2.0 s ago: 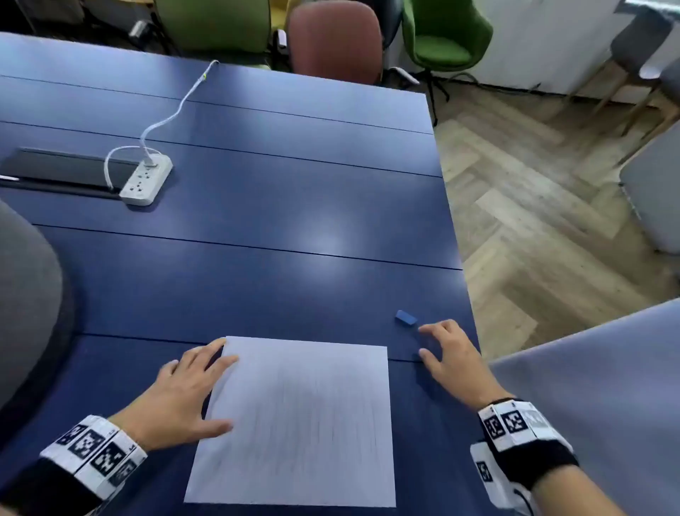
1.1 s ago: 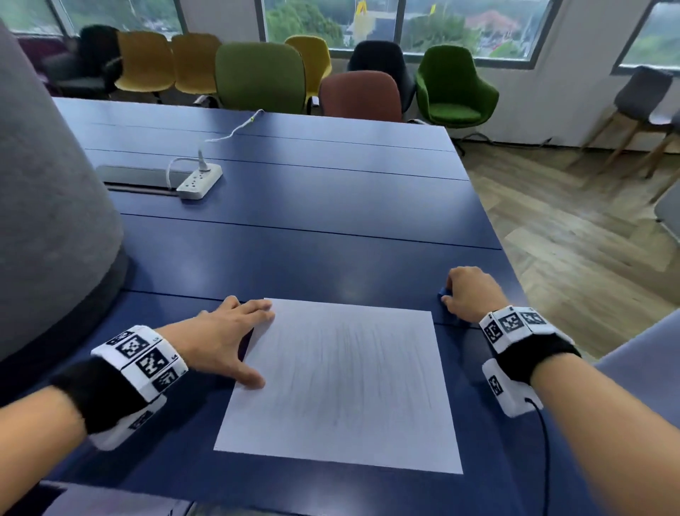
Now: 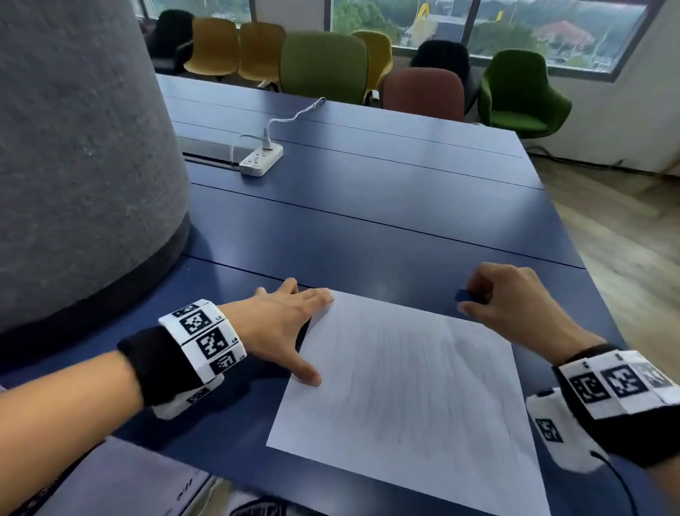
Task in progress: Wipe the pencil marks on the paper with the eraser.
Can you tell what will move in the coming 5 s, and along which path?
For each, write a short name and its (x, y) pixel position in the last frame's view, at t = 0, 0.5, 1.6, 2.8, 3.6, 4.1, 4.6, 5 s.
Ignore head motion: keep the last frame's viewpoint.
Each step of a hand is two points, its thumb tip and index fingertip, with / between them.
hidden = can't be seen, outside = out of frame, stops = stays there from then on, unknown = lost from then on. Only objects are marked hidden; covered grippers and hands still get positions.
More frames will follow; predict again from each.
small blue eraser: (469, 297) (347, 300) (343, 303) (370, 276) (363, 296) (366, 287) (360, 301) (359, 302)
left hand: (321, 383)/(332, 306) (317, 391)/(332, 308) (316, 378)/(335, 295) (336, 351)/(355, 277) stops
right hand: (462, 305)/(476, 302) (348, 306)/(348, 300) (339, 309)/(345, 304) (366, 280)/(370, 274) (359, 301)/(363, 295) (361, 291)/(365, 285) (358, 306)/(360, 300) (356, 306)/(358, 302)

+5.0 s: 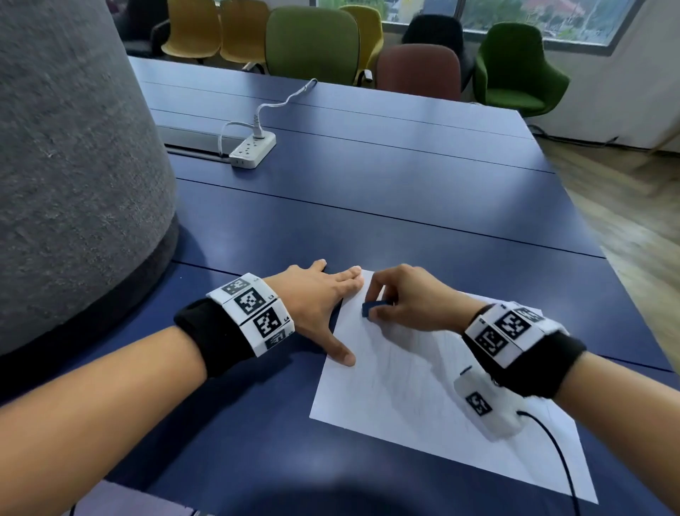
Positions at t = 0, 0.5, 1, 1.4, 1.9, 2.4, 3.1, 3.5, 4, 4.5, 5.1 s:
small blue eraser: (373, 309) (383, 307) (366, 354) (364, 372) (366, 372) (365, 382) (376, 351) (374, 337) (386, 325) (386, 334) (383, 328)
left hand: (352, 365)/(365, 278) (351, 384)/(365, 286) (340, 396)/(364, 284) (337, 399)/(363, 285) (339, 399)/(363, 285) (337, 404)/(362, 289) (337, 429)/(364, 303) stops
right hand: (370, 312)/(371, 307) (377, 312)/(382, 307) (362, 360)/(367, 355) (360, 379)/(361, 373) (361, 380)/(364, 373) (358, 390)/(360, 380) (371, 357)/(369, 352) (370, 341)/(369, 338) (382, 330)/(380, 327) (382, 339)/(382, 337) (377, 333)/(380, 332)

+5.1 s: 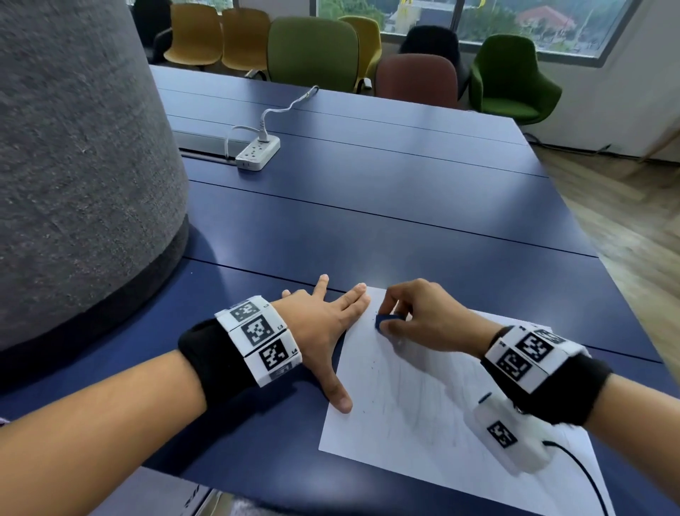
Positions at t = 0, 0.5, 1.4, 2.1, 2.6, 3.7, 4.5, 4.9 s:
small blue eraser: (387, 320) (400, 308) (392, 326) (385, 358) (375, 408) (385, 329) (384, 321) (387, 341)
right hand: (381, 325)/(384, 323) (395, 312)/(398, 310) (386, 331)/(388, 328) (379, 362)/(381, 355) (363, 412)/(364, 400) (380, 335)/(380, 330) (381, 327)/(381, 321) (383, 349)/(384, 342)

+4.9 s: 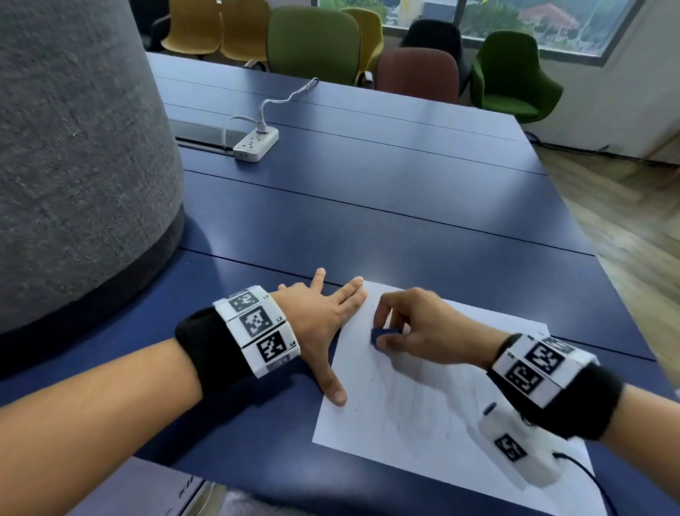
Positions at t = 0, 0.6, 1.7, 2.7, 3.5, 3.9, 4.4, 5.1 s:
small blue eraser: (382, 335) (391, 323) (380, 384) (395, 397) (390, 314) (392, 311) (378, 327) (379, 348)
right hand: (378, 343)/(380, 336) (385, 328)/(391, 320) (371, 390)/(378, 381) (389, 405)/(399, 399) (383, 317)/(395, 313) (383, 315)/(395, 312) (370, 332)/(381, 326) (372, 352)/(384, 348)

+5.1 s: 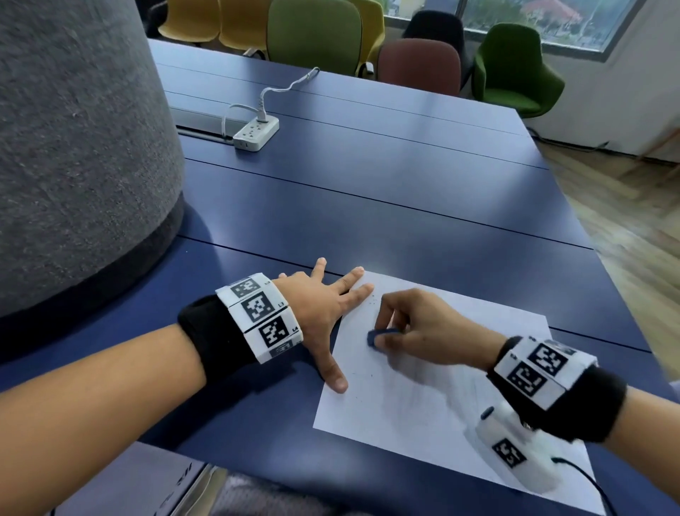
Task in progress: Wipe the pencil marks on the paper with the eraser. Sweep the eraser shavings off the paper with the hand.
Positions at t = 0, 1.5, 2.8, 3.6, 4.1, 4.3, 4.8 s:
small blue eraser: (380, 336) (398, 317) (394, 368) (397, 378) (488, 434) (493, 447) (496, 455)
left hand: (339, 396)/(371, 285) (339, 397)/(371, 286) (338, 397)/(370, 286) (339, 393)/(368, 285) (333, 408)/(366, 293) (325, 407)/(350, 291) outside/(407, 410)
right hand: (373, 341)/(385, 336) (390, 321)/(400, 318) (386, 372)/(394, 367) (387, 382)/(398, 376) (468, 435)/(477, 428) (475, 445)/(486, 436) (477, 451)/(487, 446)

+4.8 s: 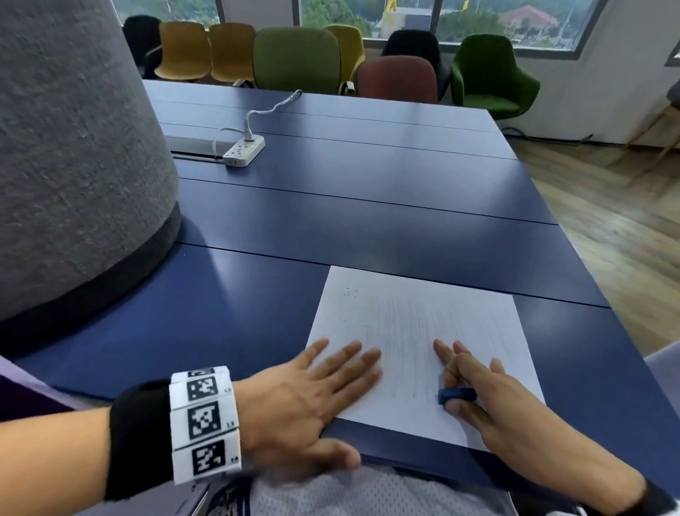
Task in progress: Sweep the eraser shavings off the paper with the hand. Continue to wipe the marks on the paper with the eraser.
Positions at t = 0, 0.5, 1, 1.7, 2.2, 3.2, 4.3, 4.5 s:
small blue eraser: (457, 395) (456, 395) (456, 394) (455, 395) (453, 390) (373, 274) (370, 291) (369, 286)
left hand: (360, 460)/(380, 367) (343, 405)/(333, 324) (391, 348)/(384, 291) (362, 380)/(370, 315) (345, 332)/(344, 280) (332, 350)/(351, 283) (331, 350)/(357, 279) (331, 350)/(356, 280)
right hand: (444, 397)/(445, 384) (443, 398)/(445, 385) (443, 397)/(446, 380) (443, 396)/(448, 384) (438, 398)/(441, 389) (370, 280)/(367, 280) (373, 297)/(366, 294) (372, 287)/(366, 287)

